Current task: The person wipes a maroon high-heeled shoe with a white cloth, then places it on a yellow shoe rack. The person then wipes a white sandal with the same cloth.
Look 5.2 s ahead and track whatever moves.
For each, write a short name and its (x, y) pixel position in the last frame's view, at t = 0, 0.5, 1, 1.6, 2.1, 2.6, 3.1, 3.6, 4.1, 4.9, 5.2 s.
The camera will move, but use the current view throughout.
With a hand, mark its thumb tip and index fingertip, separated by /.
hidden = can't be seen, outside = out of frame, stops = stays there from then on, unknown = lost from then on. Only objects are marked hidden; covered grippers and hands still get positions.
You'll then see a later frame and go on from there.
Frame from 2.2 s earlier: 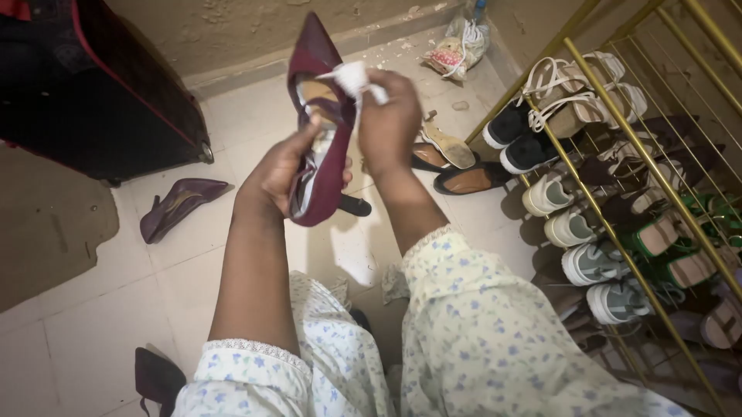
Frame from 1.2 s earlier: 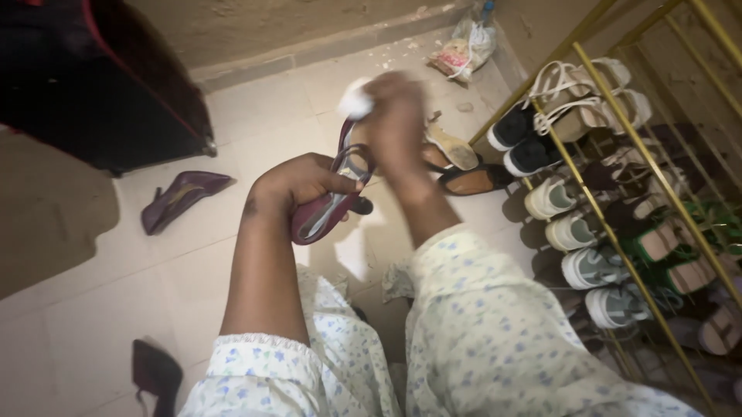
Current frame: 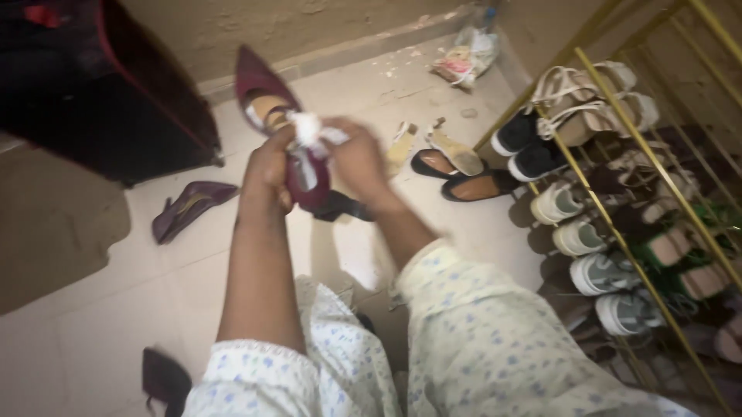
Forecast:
maroon high-heeled shoe: (282, 125) (271, 119) (321, 106) (308, 126) (320, 119) (329, 132) (340, 139) (337, 124) (272, 102) (289, 116) (296, 128)
white cloth: (311, 131) (312, 150) (338, 135) (339, 110) (381, 114) (330, 116) (368, 109) (392, 102) (346, 164) (338, 175) (344, 168)
left hand: (293, 125)/(308, 133) (274, 115)/(292, 140) (272, 137)/(298, 173) (294, 138)/(291, 129) (293, 140)/(289, 128) (299, 144)/(294, 129) (305, 145)/(308, 132) (300, 145)/(305, 136) (265, 145)/(274, 128) (278, 149)/(288, 139) (277, 145)/(283, 141)
right hand: (320, 138)/(317, 121) (315, 166)/(322, 156) (332, 135)/(326, 129) (341, 129)/(353, 111) (387, 120)/(387, 100) (344, 123)/(343, 109) (388, 111)/(372, 101) (407, 111)/(398, 93) (341, 137)/(336, 141) (326, 132)/(324, 154) (335, 125)/(330, 136)

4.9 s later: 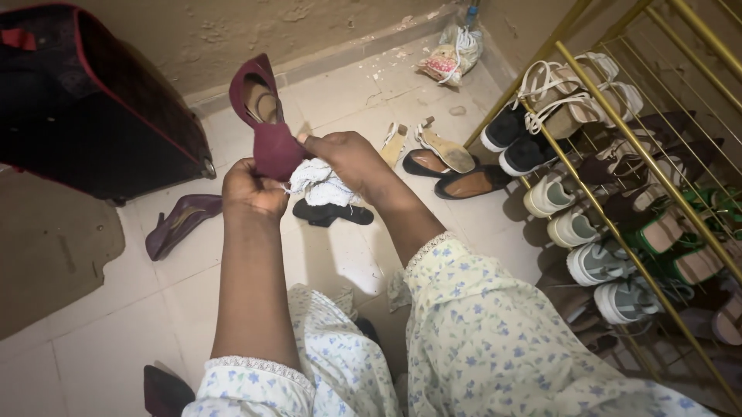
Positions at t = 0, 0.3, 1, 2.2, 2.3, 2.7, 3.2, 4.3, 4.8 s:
maroon high-heeled shoe: (268, 125) (276, 138) (281, 160) (283, 133) (286, 126) (260, 139) (243, 144) (291, 130) (251, 132)
white cloth: (320, 183) (326, 176) (328, 192) (314, 204) (315, 201) (310, 202) (278, 131) (333, 99) (297, 130)
left hand: (259, 160)/(269, 148) (258, 155)/(264, 151) (270, 149)/(259, 141) (295, 148)/(272, 109) (288, 139)/(262, 105) (242, 123)/(268, 121) (229, 118)/(270, 124) (305, 126)/(316, 135) (260, 117)/(273, 122)
right hand: (305, 140)/(305, 163) (315, 132)/(310, 143) (314, 161)/(328, 177) (286, 176)/(310, 174) (291, 171)/(307, 171) (276, 167)/(287, 182) (289, 147)/(285, 128) (335, 112)/(342, 101) (294, 142)/(301, 139)

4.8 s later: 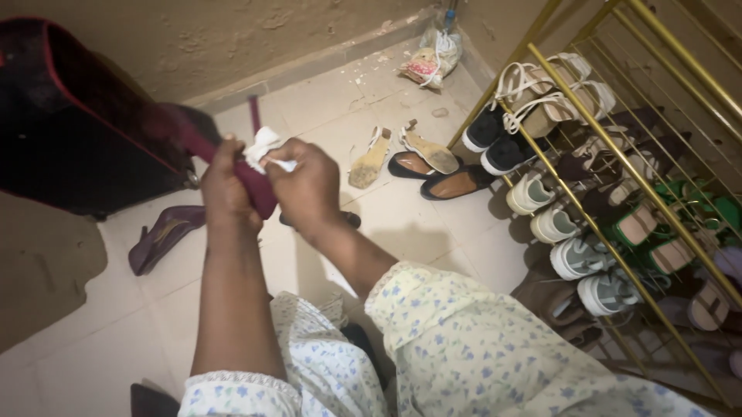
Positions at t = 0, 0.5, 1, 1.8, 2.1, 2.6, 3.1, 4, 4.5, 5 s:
maroon high-heeled shoe: (220, 153) (261, 152) (259, 158) (267, 164) (290, 166) (225, 150) (251, 152) (248, 165) (234, 166) (266, 164)
white cloth: (265, 149) (303, 134) (295, 130) (302, 130) (349, 106) (270, 155) (311, 130) (279, 133) (253, 173) (310, 138)
left hand: (228, 137)/(243, 142) (281, 150)/(290, 157) (271, 150)/(281, 157) (280, 155)/(292, 161) (306, 162)/(313, 169) (248, 138)/(265, 160) (283, 160)/(280, 180) (222, 140)/(250, 137) (212, 167)/(242, 150) (236, 142)/(279, 145)
right hand: (264, 162)/(270, 158) (302, 137)/(312, 134) (291, 136)/(302, 137) (302, 136)/(313, 133) (345, 111)/(356, 114) (274, 164)/(277, 146) (315, 136)/(319, 127) (281, 138)/(283, 122) (258, 183)/(261, 171) (309, 143)/(313, 134)

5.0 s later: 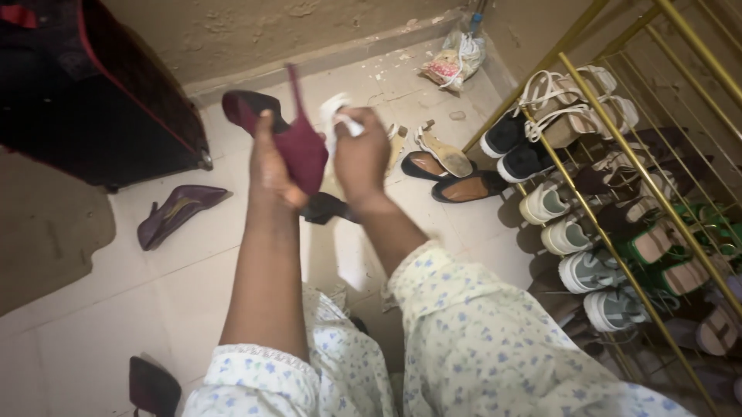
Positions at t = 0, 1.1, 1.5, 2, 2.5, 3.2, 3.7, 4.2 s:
maroon high-heeled shoe: (290, 139) (283, 103) (311, 116) (333, 129) (340, 149) (348, 164) (339, 178) (348, 170)
white cloth: (339, 116) (335, 117) (332, 109) (375, 93) (394, 97) (397, 81) (364, 110) (398, 81)
left hand: (262, 114)/(303, 121) (302, 134)/(307, 130) (321, 141)/(333, 143) (333, 163)/(342, 167) (326, 185)/(322, 178) (331, 195)/(325, 186) stops
right hand: (337, 121)/(341, 112) (340, 123)/(340, 111) (341, 117)/(342, 104) (377, 101)/(381, 90) (400, 108)/(399, 95) (404, 93)/(404, 74) (379, 117)/(368, 108) (412, 96)/(409, 77)

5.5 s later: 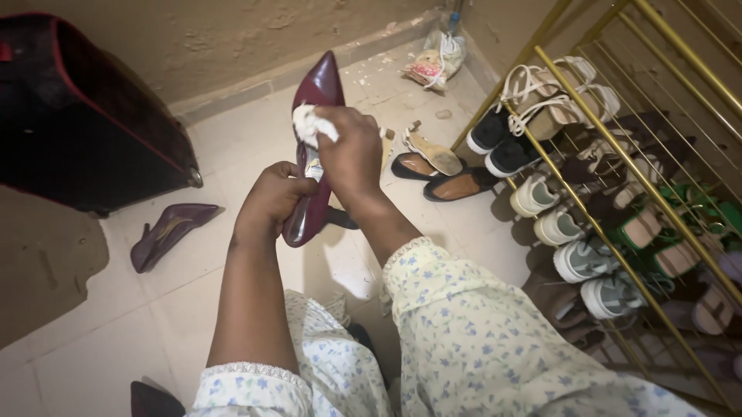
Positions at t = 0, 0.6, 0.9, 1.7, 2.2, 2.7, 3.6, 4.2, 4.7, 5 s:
maroon high-heeled shoe: (313, 151) (221, 136) (248, 135) (236, 192) (249, 217) (269, 221) (255, 235) stops
maroon high-heeled shoe: (155, 400) (155, 400) (155, 400) (155, 400) (155, 400) (155, 400) (155, 400) (155, 400) (155, 400) outside
white cloth: (312, 124) (281, 178) (313, 208) (278, 245) (275, 243) (285, 241) (233, 234) (110, 326) (122, 391) (123, 389)
left hand: (317, 185)/(311, 181) (253, 156)/(256, 159) (273, 160)/(276, 164) (243, 219)/(251, 222) (254, 237)/(261, 239) (269, 237)/(274, 240) (213, 238)/(222, 230) (54, 360)/(64, 348) outside (117, 415)/(117, 407)
right hand: (324, 137)/(320, 116) (282, 165)/(294, 168) (282, 186)/(292, 200) (245, 234)/(259, 241) (255, 240)/(275, 247) (265, 244)/(287, 253) (217, 234)/(228, 227) (76, 332)/(90, 322) (103, 399)/(114, 386) (103, 393)/(109, 373)

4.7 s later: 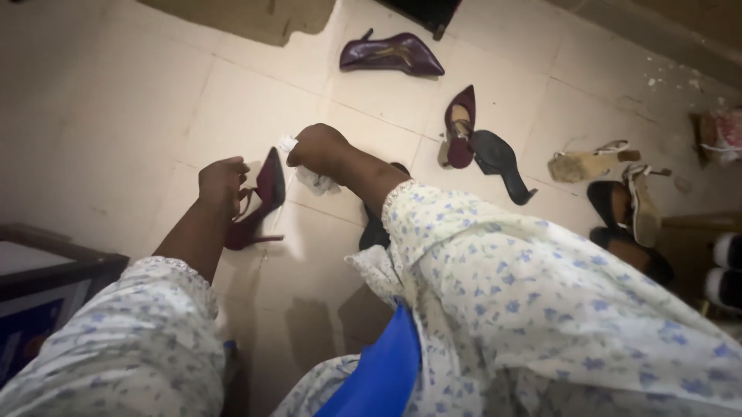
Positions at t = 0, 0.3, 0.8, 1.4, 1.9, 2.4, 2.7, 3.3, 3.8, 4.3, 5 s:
maroon high-heeled shoe: (260, 206) (268, 197) (268, 188) (271, 193) (294, 155) (437, 121) (727, 139) outside outside outside outside
white cloth: (306, 169) (306, 167) (302, 158) (302, 153) (348, 126) (487, 58) outside outside outside outside outside
left hand: (241, 166)/(243, 160) (259, 170)/(259, 161) (270, 173)/(263, 176) (273, 178)/(270, 190) (298, 128)/(297, 131) (457, 68)/(459, 85) (729, 77)/(732, 86) outside/(741, 167) outside outside outside/(708, 175)
right hand: (293, 164)/(301, 158) (296, 159)/(301, 142) (291, 153)/(295, 141) (293, 148)/(297, 143) (337, 113)/(344, 110) (463, 69)/(493, 46) (700, 120)/(717, 78) outside outside outside outside

